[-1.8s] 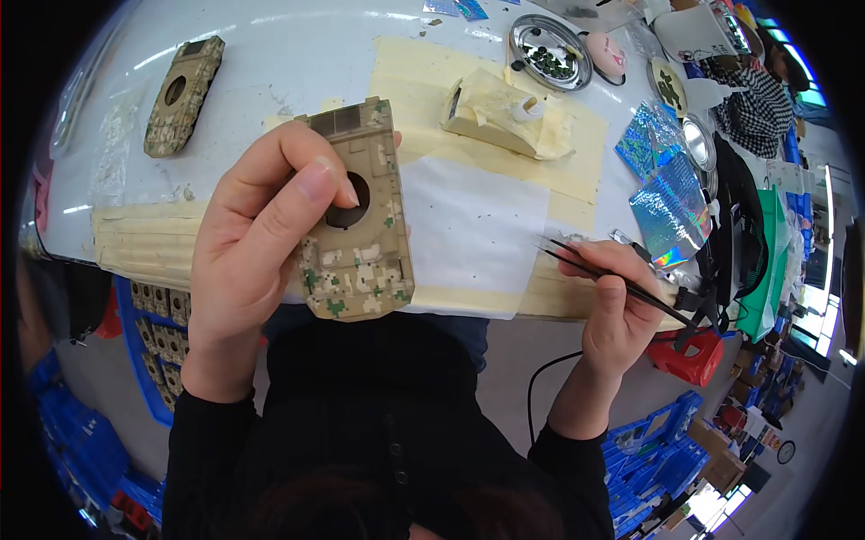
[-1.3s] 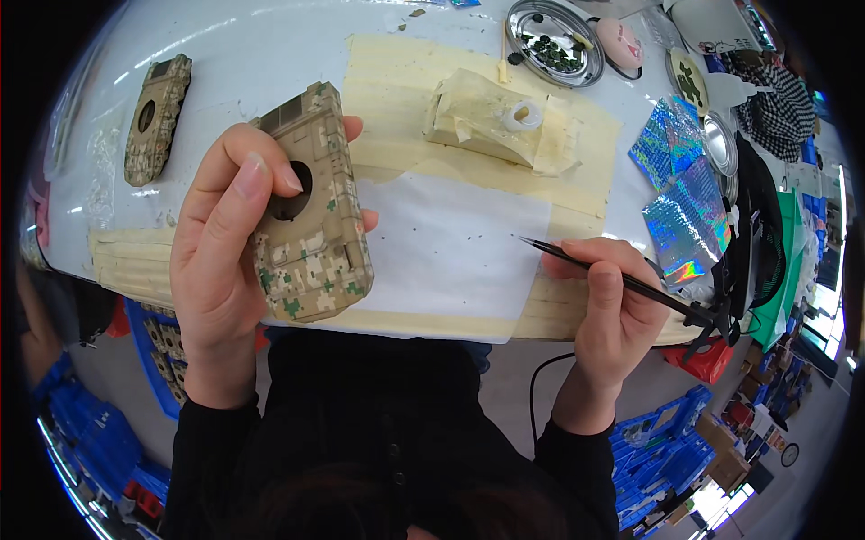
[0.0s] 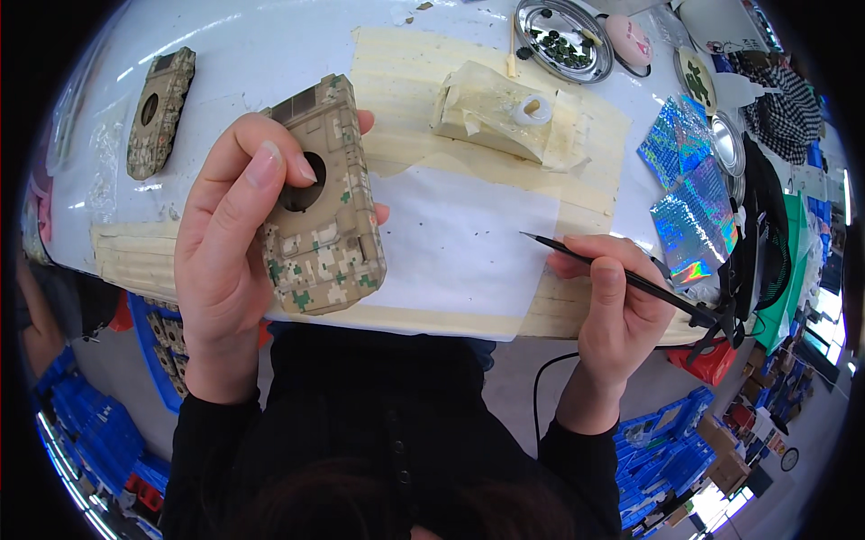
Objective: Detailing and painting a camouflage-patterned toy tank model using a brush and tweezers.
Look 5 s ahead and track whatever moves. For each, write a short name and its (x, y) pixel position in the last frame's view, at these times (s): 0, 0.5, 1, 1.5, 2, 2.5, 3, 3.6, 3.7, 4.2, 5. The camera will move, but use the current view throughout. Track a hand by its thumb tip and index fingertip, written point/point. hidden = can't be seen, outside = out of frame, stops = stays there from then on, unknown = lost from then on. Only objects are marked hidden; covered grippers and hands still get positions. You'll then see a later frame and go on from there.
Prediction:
camouflage toy tank hull: (320, 199) (321, 200) (322, 200) (322, 200) (323, 200) (333, 214) (315, 256) (307, 262) (307, 262) stops
black tweezers: (622, 275) (621, 274) (621, 275) (621, 275) (626, 270) (627, 369) (522, 439) (511, 427) (510, 424) (506, 411) (506, 403)
right hand: (591, 256)/(575, 244) (590, 254)/(577, 240) (588, 254)/(574, 243) (588, 254)/(576, 240) (606, 250)/(583, 236) (594, 391)/(548, 299) (371, 380)/(350, 315) (356, 370)/(351, 299) unknown

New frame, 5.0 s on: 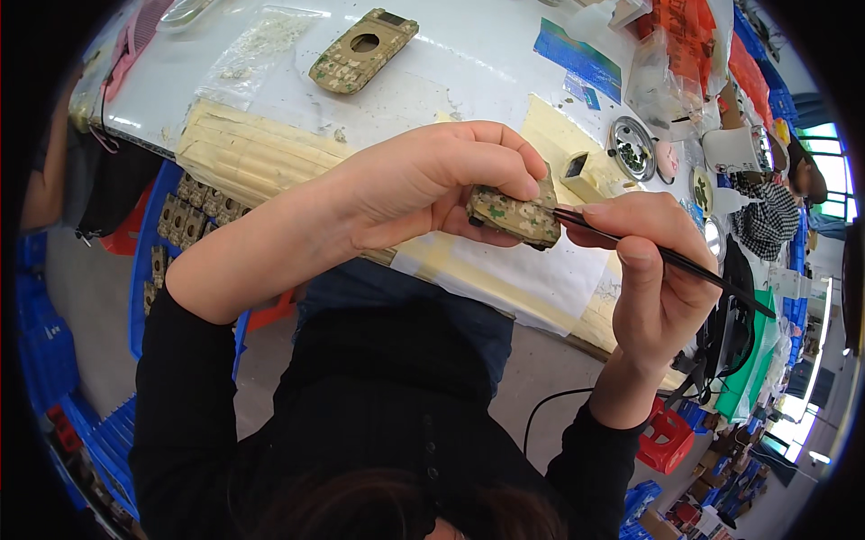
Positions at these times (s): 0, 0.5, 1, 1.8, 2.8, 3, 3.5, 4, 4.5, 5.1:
camouflage toy tank hull: (518, 208) (520, 210) (518, 211) (521, 215) (524, 214) (523, 214) (520, 213) (519, 191) (533, 146) (530, 179)
black tweezers: (665, 255) (665, 257) (662, 254) (667, 246) (666, 245) (665, 244) (662, 244) (704, 294) (641, 245) (692, 269)
left hand: (536, 180)/(544, 174) (538, 183)/(546, 173) (530, 194)/(542, 175) (536, 190)/(553, 177) (539, 180)/(553, 177) (539, 181)/(554, 178) (537, 180)/(551, 178) (530, 158)/(546, 158) (531, 113)/(536, 100) (539, 139)/(554, 135)
right hand: (601, 238)/(604, 221) (601, 238)/(604, 221) (595, 240)/(599, 223) (636, 229)/(612, 211) (625, 224)/(606, 209) (626, 224)/(606, 211) (624, 224)/(603, 212) (706, 238)/(708, 227) (625, 195)/(643, 182) (654, 212)/(665, 196)

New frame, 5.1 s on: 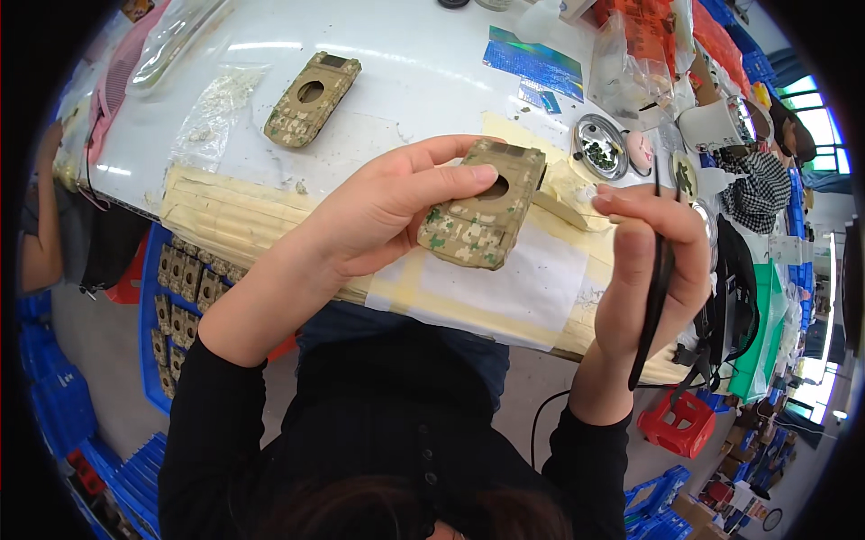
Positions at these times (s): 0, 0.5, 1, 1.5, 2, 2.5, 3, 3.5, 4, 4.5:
camouflage toy tank hull: (482, 204) (483, 210) (481, 211) (469, 199) (410, 127) (405, 139) (404, 142) (405, 141) (406, 144) (407, 149)
black tweezers: (657, 277) (613, 259) (606, 261) (669, 269) (618, 252) (557, 293) (564, 271) (554, 272) (549, 292) (541, 261)
thin glue applicator needle: (595, 190) (538, 198) (534, 198) (622, 198) (591, 193) stops
left hand: (481, 164)/(505, 152) (487, 175)/(506, 156) (487, 176)/(507, 158) (467, 161)/(490, 143) (382, 94)/(414, 86) (370, 103)/(403, 91) (384, 100)/(406, 93) stops
right hand: (607, 222)/(619, 202) (554, 208)/(560, 203) (545, 211)/(553, 205) (649, 197)/(647, 199) (596, 197)/(616, 183) (511, 297)/(535, 259) (516, 274)/(528, 259) (506, 276)/(513, 263) (506, 283)/(516, 271) (493, 248)/(497, 244)

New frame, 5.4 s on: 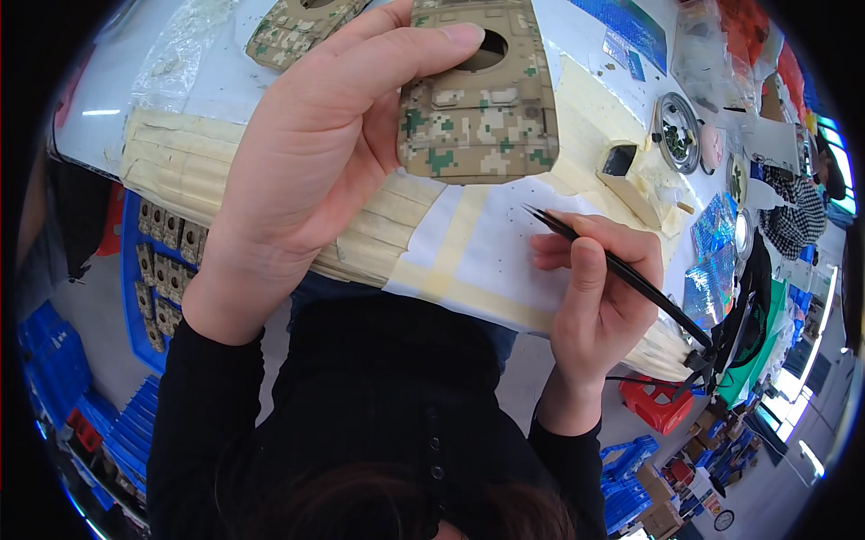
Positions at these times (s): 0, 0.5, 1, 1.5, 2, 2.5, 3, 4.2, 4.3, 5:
camouflage toy tank hull: (477, 89) (476, 92) (480, 93) (466, 74) (546, 248) (542, 268) (534, 258) (537, 229) (538, 229) (536, 248)
black tweezers: (622, 271) (624, 247) (623, 247) (635, 250) (718, 274) (716, 281) (710, 292) (708, 297) (708, 297) (720, 350)
left hand: (463, 16)/(490, 13) (471, 12)/(477, 8) (466, 6)/outside (455, 15)/outside (558, 259)/(558, 249) (550, 280)/(549, 274) (548, 263)/(540, 263) (549, 233)/(548, 233) (549, 232)/(549, 232) (538, 267)/(565, 226)
right hand: (574, 239)/(577, 227) (578, 216)/(574, 209) (576, 216)/(572, 209) (599, 223)/(603, 210) (715, 269)/(681, 243) (702, 269)/(670, 255) (688, 274)/(665, 249) (688, 272)/(672, 250) (688, 273)/(672, 252) (666, 348)/(667, 306)

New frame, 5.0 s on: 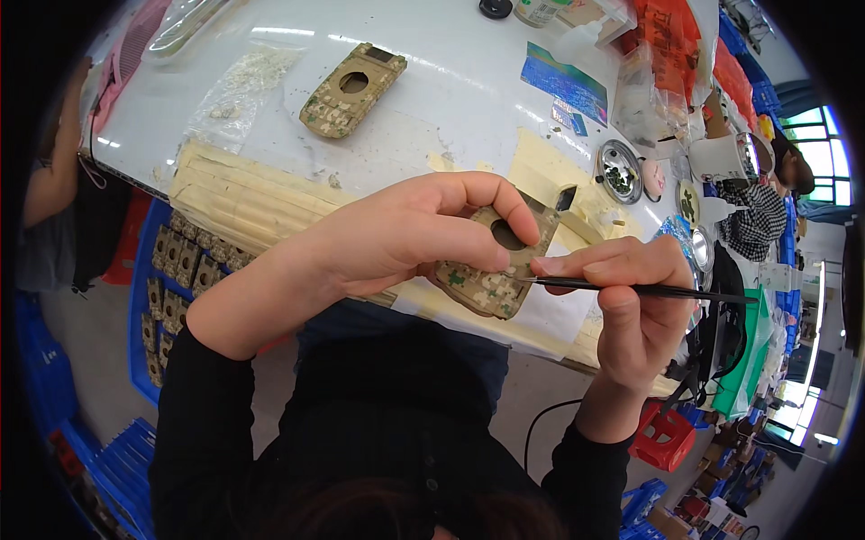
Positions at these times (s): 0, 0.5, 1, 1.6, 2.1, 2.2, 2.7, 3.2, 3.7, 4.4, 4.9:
camouflage toy tank hull: (500, 254) (500, 253) (501, 253) (501, 253) (501, 252) (501, 252) (501, 253) (500, 254) (495, 245) (522, 203) (540, 196)
black tweezers: (641, 289) (642, 295) (640, 300) (638, 304) (641, 301) (641, 301) (640, 301) (637, 303) (676, 299) (661, 289) (639, 266)
left hand: (501, 262)/(520, 240) (498, 261)/(521, 239) (496, 261)/(520, 239) (499, 261)/(522, 239) (499, 261)/(521, 239) (499, 259)/(523, 238) (499, 259)/(523, 238) (498, 259)/(522, 238) (498, 242)/(520, 228) (523, 200)/(518, 125) (539, 205)/(534, 111)
right hand: (594, 292)/(593, 272) (572, 299)/(582, 277) (561, 303)/(579, 279) (560, 307)/(582, 282) (565, 304)/(584, 279) (565, 304)/(584, 279) (567, 306)/(584, 277) (557, 305)/(579, 277) (681, 321)/(662, 266) (652, 246)/(651, 237) (621, 223)/(635, 219)

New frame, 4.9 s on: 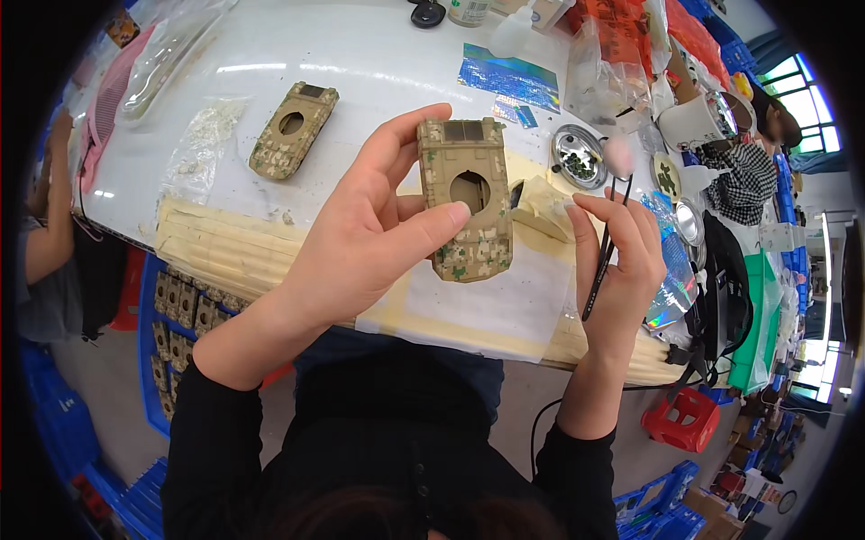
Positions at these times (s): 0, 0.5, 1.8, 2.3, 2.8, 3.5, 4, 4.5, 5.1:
camouflage toy tank hull: (466, 200) (477, 211) hidden (476, 208) (476, 208) (475, 208) (422, 208) (194, 134) (235, 107)
black tweezers: (604, 252) (619, 280) hidden (599, 271) (602, 271) (600, 270) (636, 264) (630, 275) (576, 302)
thin glue applicator needle: (569, 205) (561, 256) hidden (541, 246) (546, 249) (542, 246) (600, 204) (569, 208) (569, 208)
left hand: (460, 210)/(451, 115) (467, 242)/(460, 110) unknown
right hand: (578, 211)/(592, 203) (589, 248)/(586, 243) unknown

